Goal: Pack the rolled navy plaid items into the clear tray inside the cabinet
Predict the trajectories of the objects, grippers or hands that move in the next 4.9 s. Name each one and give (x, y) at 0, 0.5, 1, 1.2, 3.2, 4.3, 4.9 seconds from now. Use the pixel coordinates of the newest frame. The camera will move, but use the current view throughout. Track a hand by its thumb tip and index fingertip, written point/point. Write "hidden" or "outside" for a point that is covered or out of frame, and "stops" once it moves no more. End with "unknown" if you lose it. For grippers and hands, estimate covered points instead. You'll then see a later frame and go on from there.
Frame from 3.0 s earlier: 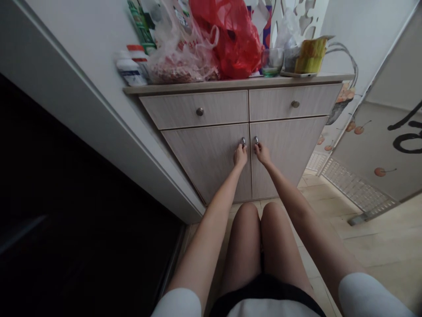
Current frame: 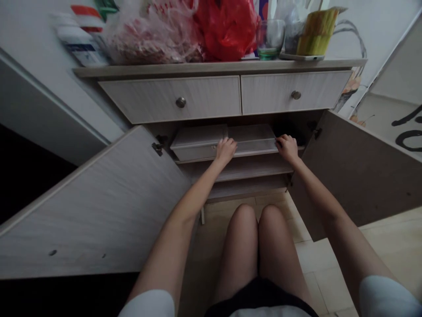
clear plastic tray: (253, 140) (253, 140) (258, 143) (258, 159) (254, 198) hidden hidden
rolled navy blue umbrella: hidden hidden hidden hidden (281, 136) (253, 190) (252, 188)
left hand: (236, 147)/(237, 147) (237, 142)/(239, 147) (241, 153)/(243, 155) (236, 171)/(239, 171) (221, 199)/(223, 195) unknown
right hand: (277, 143)/(275, 141) (274, 138)/(274, 139) (287, 147)/(286, 148) (289, 166)/(288, 166) (277, 145)/(278, 141) (269, 194)/(262, 186) (263, 185)/(260, 180)

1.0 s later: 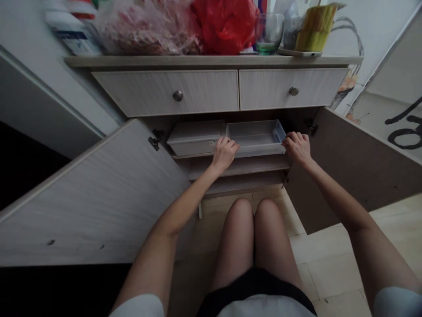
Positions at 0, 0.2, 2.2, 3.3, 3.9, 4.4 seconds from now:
clear plastic tray: (255, 139) (255, 155) (251, 193) hidden hidden hidden
rolled navy blue umbrella: hidden hidden (278, 133) (250, 185) (249, 183) hidden
left hand: (238, 148)/(240, 150) (233, 166)/(236, 166) (218, 194)/(220, 190) unknown
right hand: (283, 143)/(282, 144) (285, 162)/(284, 162) (274, 141)/(276, 138) (265, 189)/(258, 181) (259, 180)/(257, 176) (282, 140)/(285, 137)

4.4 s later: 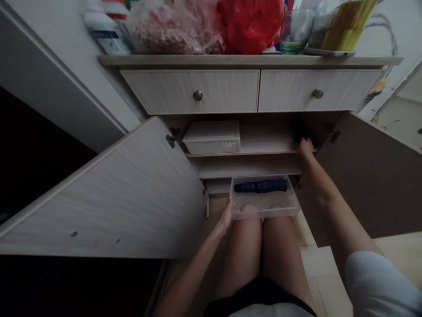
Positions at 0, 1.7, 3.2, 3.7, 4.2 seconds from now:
rolled navy plaid umbrella: (300, 136) (263, 193) stops
rolled black patterned umbrella: (311, 135) (311, 135) (305, 136) (287, 148) (267, 205)
right hand: (298, 144)/(301, 140) (279, 195)/(273, 189) (299, 143)/(311, 137) (299, 150)/(303, 151) (286, 198)/(286, 193)

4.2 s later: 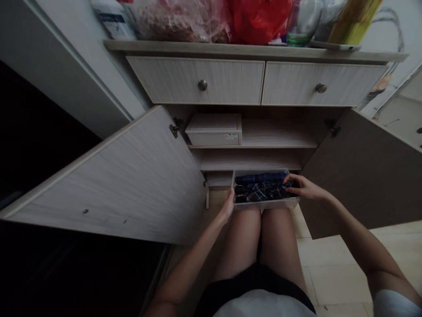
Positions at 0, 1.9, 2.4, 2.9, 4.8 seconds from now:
clear plastic tray: (264, 189) (268, 190) (269, 189) (270, 188) (279, 150)
white plastic drawer case: (214, 130) (215, 130) (220, 132) (224, 134) (219, 146)
rolled navy blue umbrella: (261, 178) (266, 179) (267, 179) (268, 178) (277, 140)
rolled navy plaid umbrella: (262, 187) (267, 188) (268, 188) (269, 188) (279, 148)
rolled black patterned umbrella: (266, 194) (269, 198) (270, 197) (271, 197) (281, 154)
left hand: (232, 186)/(235, 183) (192, 127)/(188, 131) unknown
right hand: (284, 188)/(284, 184) (296, 181)/(288, 181) (295, 181)/(288, 181) (294, 182)/(288, 181) (304, 143)/(296, 146)

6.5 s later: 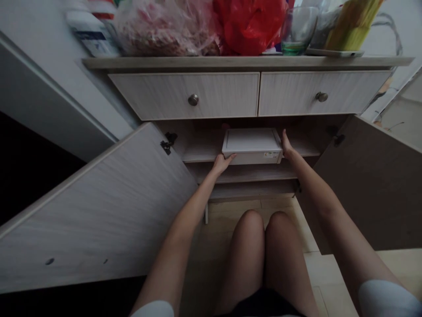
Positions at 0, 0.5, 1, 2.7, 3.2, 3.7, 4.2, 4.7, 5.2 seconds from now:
light wood cabinet door: (111, 213) (111, 213) (111, 213) (111, 213) (140, 209) (162, 206) (209, 177) (212, 170) (210, 164)
light wood cabinet door: (371, 183) (371, 183) (371, 183) (371, 183) (361, 185) (352, 187) (317, 170) (299, 166) (298, 160)
white plastic drawer case: (253, 146) (252, 144) (252, 139) (253, 132) stops
left hand: (236, 153)/(232, 156) (246, 164)/(240, 150) (246, 153)/(240, 139) (170, 220)/(177, 230) unknown
right hand: (284, 126)/(270, 131) (264, 163)/(264, 148) (262, 151)/(264, 137) (348, 199)/(349, 199) unknown

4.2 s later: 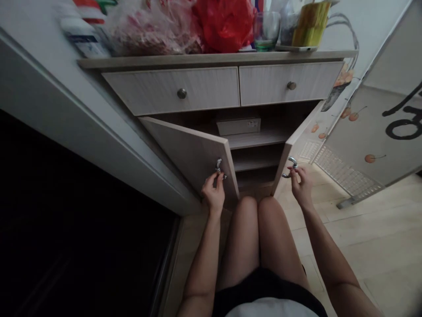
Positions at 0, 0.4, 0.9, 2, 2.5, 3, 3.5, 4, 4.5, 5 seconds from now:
light wood cabinet door: (201, 162) (203, 157) (201, 153) (203, 152) (203, 152) (203, 152) (203, 152) (202, 156) (198, 165) (157, 192)
light wood cabinet door: (294, 150) (280, 148) (278, 144) (278, 144) (278, 144) (278, 144) (278, 144) (279, 148) (295, 152) (322, 165)
left hand: (220, 173)/(220, 173) (236, 152)/(236, 152) (238, 142)/(238, 144) unknown
right hand: (293, 171)/(287, 169) (257, 148)/(256, 149) (250, 138)/(250, 139) (247, 138)/(249, 135) (260, 161)/(262, 142) (258, 157)/(258, 143) (249, 135)/(251, 132) (250, 141)/(250, 143) (283, 167)/(280, 165) (348, 184)/(344, 185)

